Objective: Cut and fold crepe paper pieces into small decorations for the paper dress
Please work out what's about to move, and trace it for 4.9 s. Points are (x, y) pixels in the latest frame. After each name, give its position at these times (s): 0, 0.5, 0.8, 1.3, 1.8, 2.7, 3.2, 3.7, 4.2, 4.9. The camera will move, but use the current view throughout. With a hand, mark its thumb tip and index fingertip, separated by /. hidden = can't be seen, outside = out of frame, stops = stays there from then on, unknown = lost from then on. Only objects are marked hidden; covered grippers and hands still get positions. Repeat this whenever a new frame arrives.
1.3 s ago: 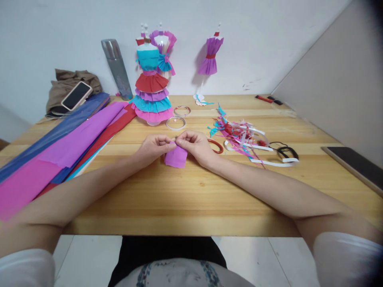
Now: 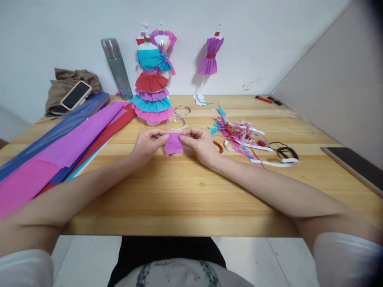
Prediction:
small purple crepe paper piece: (174, 144) (174, 141) (174, 135) (173, 129) (174, 132) stops

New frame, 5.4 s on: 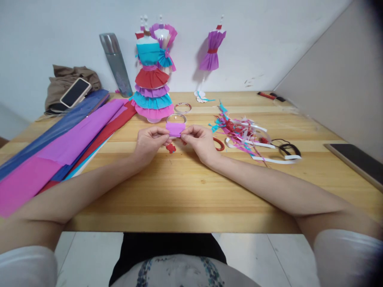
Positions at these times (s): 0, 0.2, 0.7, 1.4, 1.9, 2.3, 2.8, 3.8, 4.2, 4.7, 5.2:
left hand: (173, 136)/(168, 134) (173, 135)/(168, 134) (180, 143)/(175, 134) (179, 139)/(174, 138) (176, 135)/(171, 136) (174, 135)/(170, 134) stops

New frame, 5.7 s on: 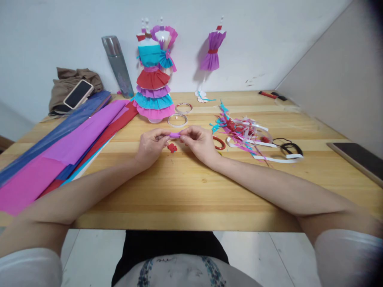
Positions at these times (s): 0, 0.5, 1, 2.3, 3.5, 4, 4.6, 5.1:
left hand: (172, 136)/(171, 135) (169, 136)/(170, 137) (173, 136)/(169, 136) (172, 137)/(170, 129) (181, 141)/(177, 135) (174, 136)/(171, 138) stops
right hand: (180, 136)/(180, 136) (180, 137)/(179, 138) (179, 138)/(182, 138) (180, 138)/(177, 133) (182, 132)/(184, 138) (182, 132)/(185, 137) (182, 129)/(185, 134) (178, 139)/(179, 124)

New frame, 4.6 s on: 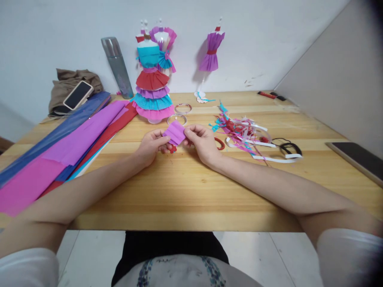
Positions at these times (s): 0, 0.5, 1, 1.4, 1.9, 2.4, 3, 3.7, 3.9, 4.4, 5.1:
left hand: (174, 138)/(171, 141) (172, 139)/(172, 141) (176, 136)/(172, 139) (174, 138)/(175, 140) (173, 136)/(172, 137) (175, 134)/(172, 133) (175, 137)/(173, 136) (176, 137)/(170, 137) (176, 137)/(169, 137) (175, 137)/(171, 133) (172, 137)/(172, 137)
right hand: (181, 129)/(184, 135) (177, 139)/(179, 125) (179, 138)/(181, 134) (180, 135)/(180, 127) (178, 136)/(180, 137) (178, 137)/(180, 132) (178, 137)/(183, 137) (178, 137)/(185, 138) (178, 137)/(184, 138) (177, 138)/(179, 135) (179, 137)/(178, 135)

